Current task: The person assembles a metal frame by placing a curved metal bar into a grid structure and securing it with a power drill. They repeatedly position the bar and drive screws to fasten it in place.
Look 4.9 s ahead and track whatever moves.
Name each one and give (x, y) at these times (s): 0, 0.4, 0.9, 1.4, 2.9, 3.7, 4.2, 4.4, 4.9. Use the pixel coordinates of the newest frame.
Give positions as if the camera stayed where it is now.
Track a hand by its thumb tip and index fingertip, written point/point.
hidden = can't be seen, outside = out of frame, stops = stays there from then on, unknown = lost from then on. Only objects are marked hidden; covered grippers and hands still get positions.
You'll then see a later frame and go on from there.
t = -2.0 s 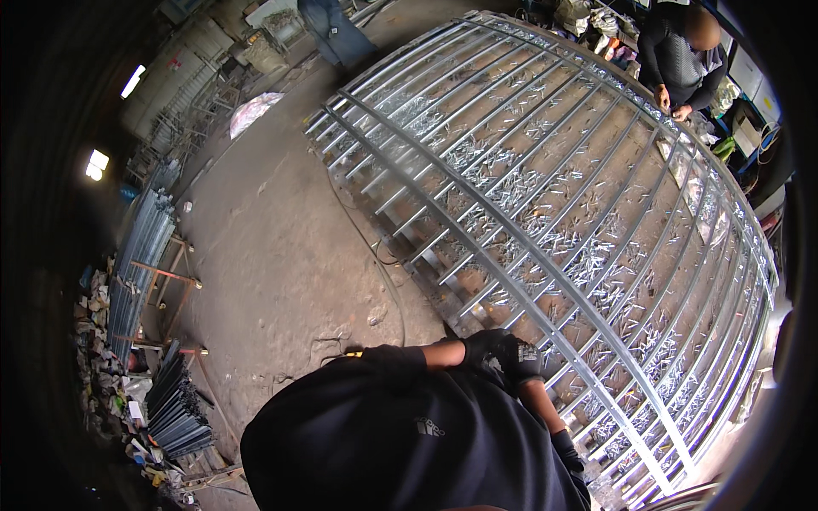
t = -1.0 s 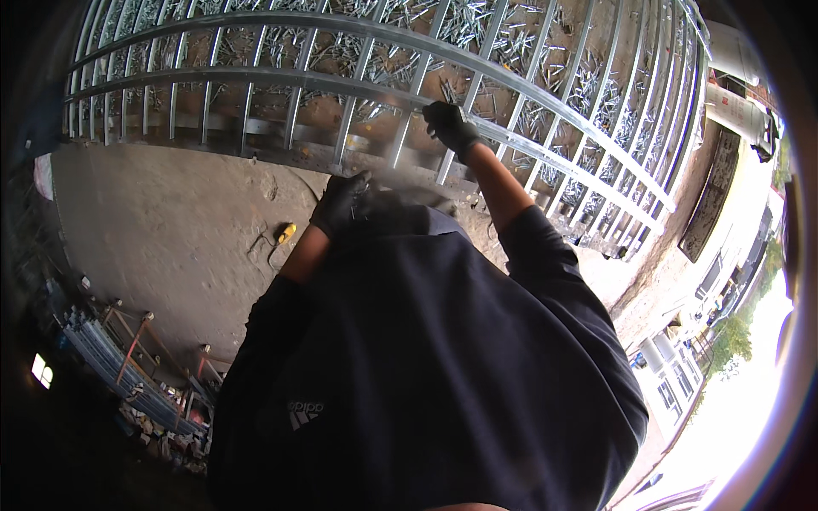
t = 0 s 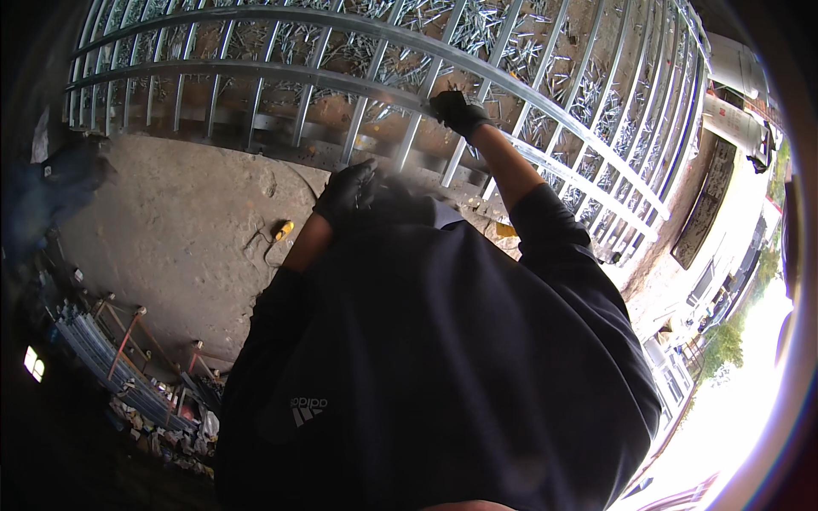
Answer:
handful of silver screws: (366, 194) (366, 197) (365, 193) (354, 194) (310, 184) (251, 165) (226, 144) (227, 157) (233, 173)
left hand: (371, 161)/(381, 177) (371, 163)/(381, 176) (371, 161)/(380, 175) (364, 158)/(370, 177) (332, 151)/(336, 167) (269, 133)/(272, 151) (239, 107)/(246, 124) (239, 119)/(247, 139) (241, 137)/(249, 156)
right hand: (437, 113)/(437, 114) (428, 105)/(435, 108) (420, 106)/(426, 109) (413, 101)/(429, 109) (386, 102)/(382, 105) (396, 97)/(403, 103) (385, 121)/(388, 124) (387, 105)/(386, 115) (373, 88)/(379, 93)

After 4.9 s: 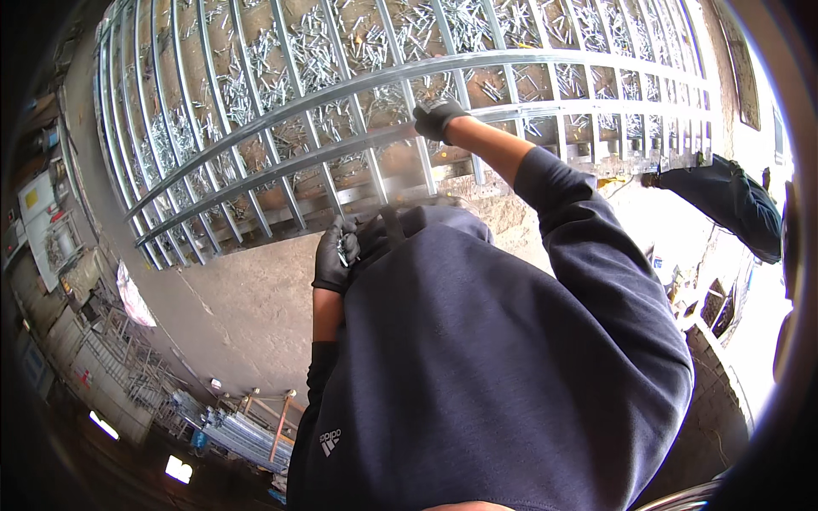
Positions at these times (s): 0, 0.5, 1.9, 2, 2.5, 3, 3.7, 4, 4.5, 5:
handful of silver screws: (343, 250) (343, 251) (309, 258) (309, 259) (313, 260) (312, 252) (294, 262) (293, 267) (294, 256) (295, 259)
left hand: (334, 218)/(350, 230) (337, 217)/(351, 229) (310, 227)/(324, 237) (309, 230)/(321, 244) (311, 229)/(323, 244) (311, 220)/(323, 235) (300, 232)/(309, 250) (298, 237)/(308, 255) (296, 228)/(307, 244) (294, 228)/(306, 243)
right hand: (420, 124)/(427, 124) (412, 131)/(412, 127) (358, 198)/(358, 190) (383, 164)/(386, 159) (380, 128)/(389, 130) (381, 126)/(389, 129) (385, 180)/(385, 161) (377, 172)/(376, 158) (398, 154)/(399, 156) (387, 133)/(396, 134)

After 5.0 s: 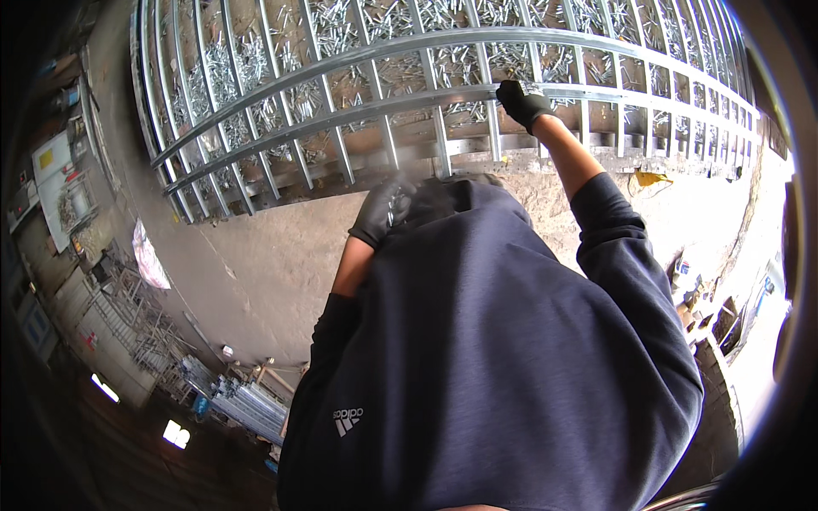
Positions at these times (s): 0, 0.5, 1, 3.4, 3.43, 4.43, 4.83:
handful of silver screws: (394, 208) (397, 208) (388, 217) (404, 195) (404, 193) (364, 204) (349, 208)
left hand: (398, 173)/(409, 191) (406, 175)/(414, 194) (398, 187)/(404, 206) (395, 165)/(416, 170) (394, 164)/(416, 171) (376, 169)/(386, 179) (352, 177)/(361, 190)
right hand: (498, 91)/(502, 95) (488, 87)/(494, 91) (480, 92)/(491, 86) (429, 98)/(440, 94) (430, 98)/(442, 94) (383, 177)/(383, 178) (408, 124)/(404, 121)

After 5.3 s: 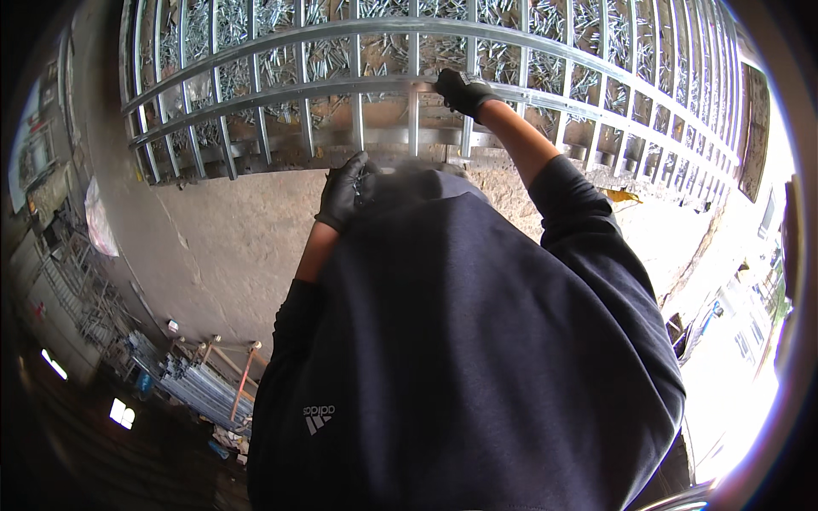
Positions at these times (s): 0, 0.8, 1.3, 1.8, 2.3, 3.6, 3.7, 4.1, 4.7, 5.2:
handful of silver screws: (359, 190) (359, 177) (341, 174) (318, 176) (294, 177) (267, 179) (259, 180) (255, 175) hidden hidden
left hand: (361, 156)/(369, 170) (362, 144)/(372, 161) (331, 136)/(356, 159) (319, 139)/(338, 149) (305, 145)/(316, 162) (269, 148)/(279, 165) (262, 149)/(272, 165) (252, 140)/(265, 159) (279, 139)/(306, 143) (274, 151)/(292, 151)
right hand: (432, 86)/(440, 99) (416, 87)/(420, 83) (397, 86)/(418, 73) (319, 170)/(316, 159) (360, 122)/(355, 117) (366, 90)/(369, 87) (363, 82)/(370, 75) (306, 125)/(310, 114) (282, 175)/(283, 164) (282, 181)/(282, 168)

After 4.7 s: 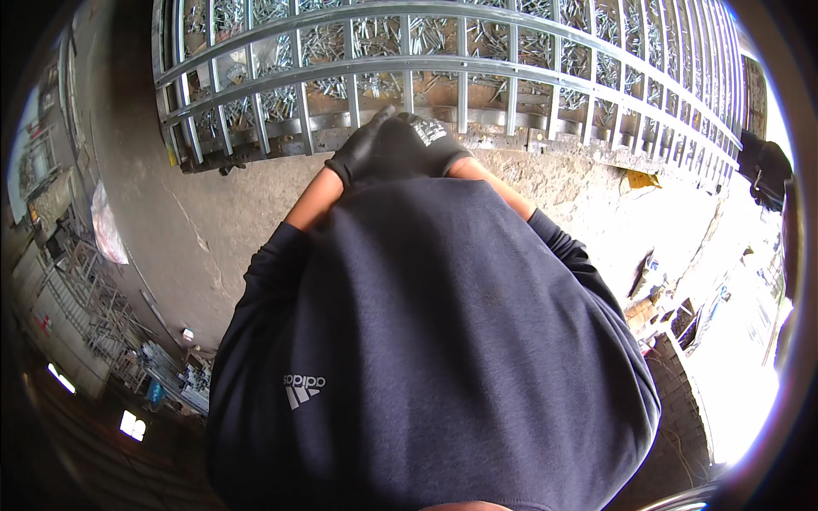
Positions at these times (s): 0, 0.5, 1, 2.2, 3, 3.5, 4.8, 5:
handful of silver screws: hidden hidden (360, 157) (334, 144) (348, 151) (356, 155) hidden hidden
left hand: (387, 107)/(409, 116) (383, 119)/(397, 122) (371, 119)/(377, 144) (328, 103)/(350, 132) (345, 107)/(356, 111) (354, 134)/(361, 134) (364, 136)/(365, 142) (365, 137)/(365, 143)
right hand: (392, 144)/(390, 134) (392, 152)/(387, 139) (427, 64)/(429, 67) (391, 71)/(400, 53) (355, 101)/(348, 103) (377, 64)/(383, 65) (372, 60)/(388, 65) (359, 65)/(369, 62)

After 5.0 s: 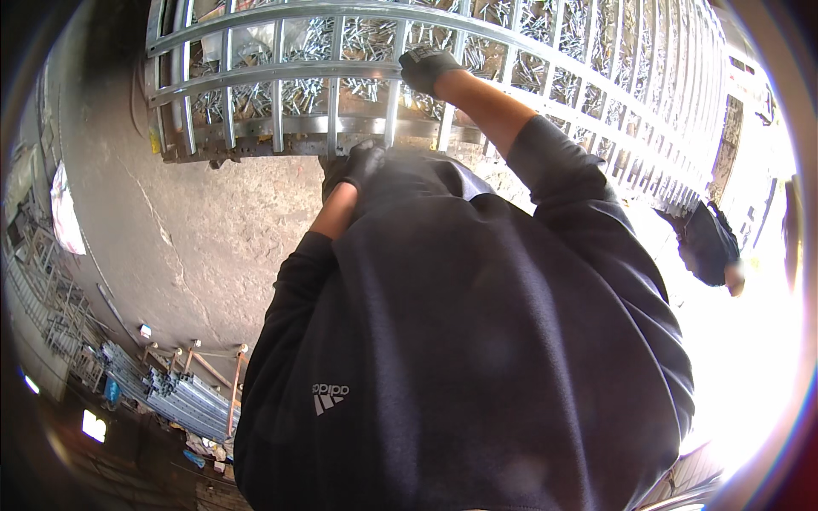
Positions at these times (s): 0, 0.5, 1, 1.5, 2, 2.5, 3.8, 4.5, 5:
handful of silver screws: hidden hidden (353, 152) (318, 157) (284, 163) (275, 159) (249, 191) hidden hidden
left hand: (385, 144)/(385, 152) (376, 136)/(381, 142) (333, 117)/(368, 125) (341, 125)/(351, 143) (279, 134)/(292, 137) (277, 129)/(288, 143) (227, 165)/(244, 157) (218, 120)/(235, 137) (248, 150)/(255, 161)
right hand: (401, 70)/(408, 68) (386, 80)/(389, 74) (371, 115)/(368, 98) (351, 139)/(352, 135) (363, 75)/(361, 70) (342, 67)/(351, 70) (339, 60)/(347, 57) (239, 139)/(242, 122) (259, 143)/(263, 139)

